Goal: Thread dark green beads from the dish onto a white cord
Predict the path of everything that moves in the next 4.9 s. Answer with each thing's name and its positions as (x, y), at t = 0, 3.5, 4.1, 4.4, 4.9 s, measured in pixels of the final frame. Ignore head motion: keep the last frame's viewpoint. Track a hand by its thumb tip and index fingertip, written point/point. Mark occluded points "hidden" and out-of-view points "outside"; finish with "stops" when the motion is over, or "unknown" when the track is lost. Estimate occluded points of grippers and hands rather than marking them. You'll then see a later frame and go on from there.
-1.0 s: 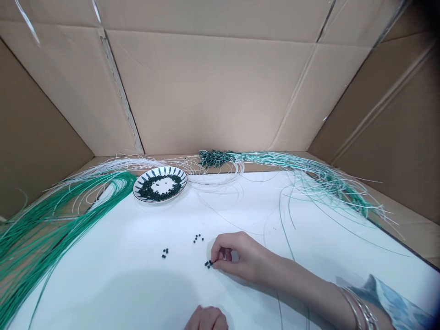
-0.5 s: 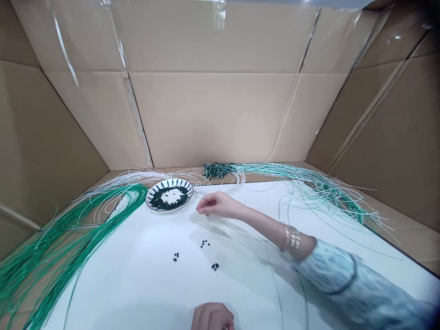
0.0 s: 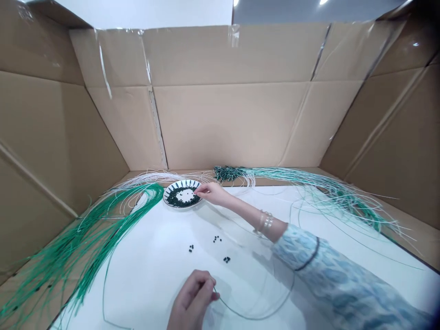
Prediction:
dark green bead: hidden hidden (230, 258) (229, 263) (227, 273)
right hand: (192, 193)/(191, 191) (274, 280)/(276, 296) (268, 280)/(271, 296) (269, 284)/(271, 299) (258, 287)/(259, 299)

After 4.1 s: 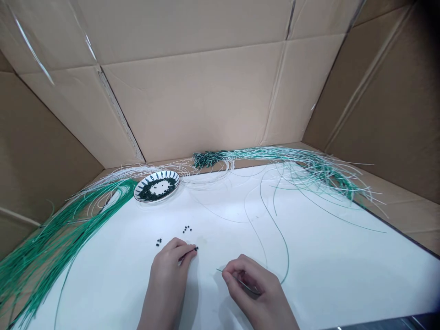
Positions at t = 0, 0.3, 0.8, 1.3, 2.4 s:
thin green cord: (286, 247) (287, 246) (279, 249) (235, 255) (195, 283)
dark green bead: (195, 248) (189, 254) (177, 268) (156, 292) (110, 325)
left hand: (192, 248)/(199, 252) (184, 253)/(194, 260) (183, 259)/(184, 266) (158, 286)/(158, 288) (108, 325)/(122, 320)
right hand: (223, 269)/(225, 284) (222, 273)/(224, 287) (210, 278)/(210, 290) (166, 299)/(166, 309) (135, 329)/outside

